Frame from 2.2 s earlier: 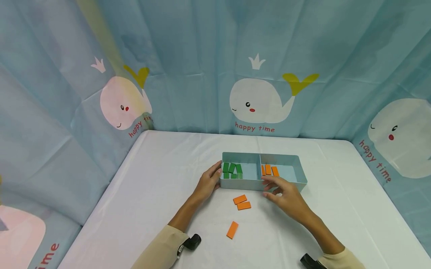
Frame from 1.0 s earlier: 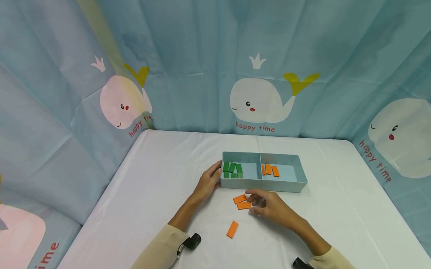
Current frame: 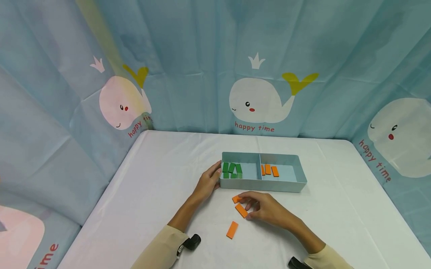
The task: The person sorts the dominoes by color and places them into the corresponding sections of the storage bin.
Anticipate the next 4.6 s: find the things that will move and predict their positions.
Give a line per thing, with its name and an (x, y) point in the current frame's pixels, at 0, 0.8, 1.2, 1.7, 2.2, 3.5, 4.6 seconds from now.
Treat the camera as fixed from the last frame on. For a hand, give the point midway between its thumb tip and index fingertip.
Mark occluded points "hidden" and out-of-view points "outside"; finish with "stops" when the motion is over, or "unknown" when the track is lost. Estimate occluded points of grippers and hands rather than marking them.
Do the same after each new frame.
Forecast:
orange domino: (242, 211) (241, 211) (247, 209) (255, 203) (264, 194) (273, 171) (267, 175)
right hand: (237, 210) (235, 212) (243, 209) (251, 203) (261, 193) (269, 170) (265, 172)

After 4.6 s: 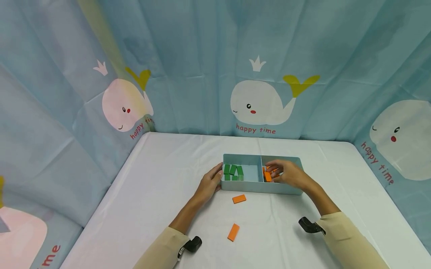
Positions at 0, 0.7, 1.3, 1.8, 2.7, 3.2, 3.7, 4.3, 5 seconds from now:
right hand: (266, 174) (265, 173) (268, 171) (265, 178) (253, 196) (244, 202) (240, 204) (238, 205) (236, 208)

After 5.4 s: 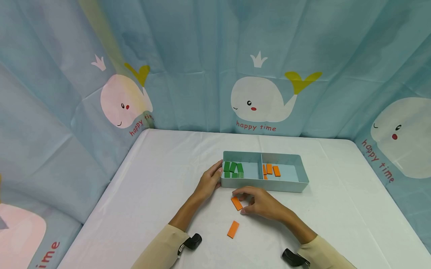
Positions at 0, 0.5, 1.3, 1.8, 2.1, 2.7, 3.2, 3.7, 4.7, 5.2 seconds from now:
orange domino: (237, 203) (237, 205) (248, 199) (260, 190) (265, 185) (273, 175) (276, 171) (275, 169) (273, 174) (271, 177)
right hand: (232, 205) (231, 207) (243, 200) (256, 191) (261, 186) (270, 175) (271, 171) stops

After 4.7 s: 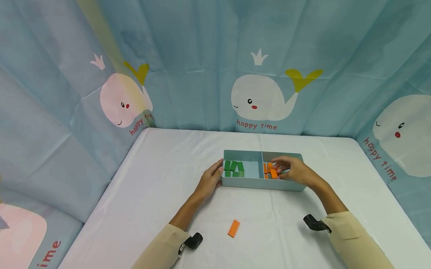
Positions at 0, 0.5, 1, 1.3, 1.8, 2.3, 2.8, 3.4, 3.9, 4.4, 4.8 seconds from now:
right hand: (271, 171) (272, 170) (273, 167) (275, 167) (273, 173) (262, 187) (254, 199) (243, 215) (235, 220) (233, 220) (227, 224)

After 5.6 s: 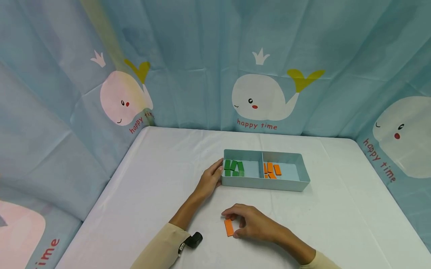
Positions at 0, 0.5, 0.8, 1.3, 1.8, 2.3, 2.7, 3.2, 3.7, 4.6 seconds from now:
orange domino: (229, 227) (231, 224) (236, 220) (245, 210) (256, 199) (269, 188) (277, 180) (283, 173) (285, 170) (282, 172)
right hand: (224, 228) (226, 224) (232, 221) (242, 210) (254, 200) (268, 187) (277, 179) (282, 172) stops

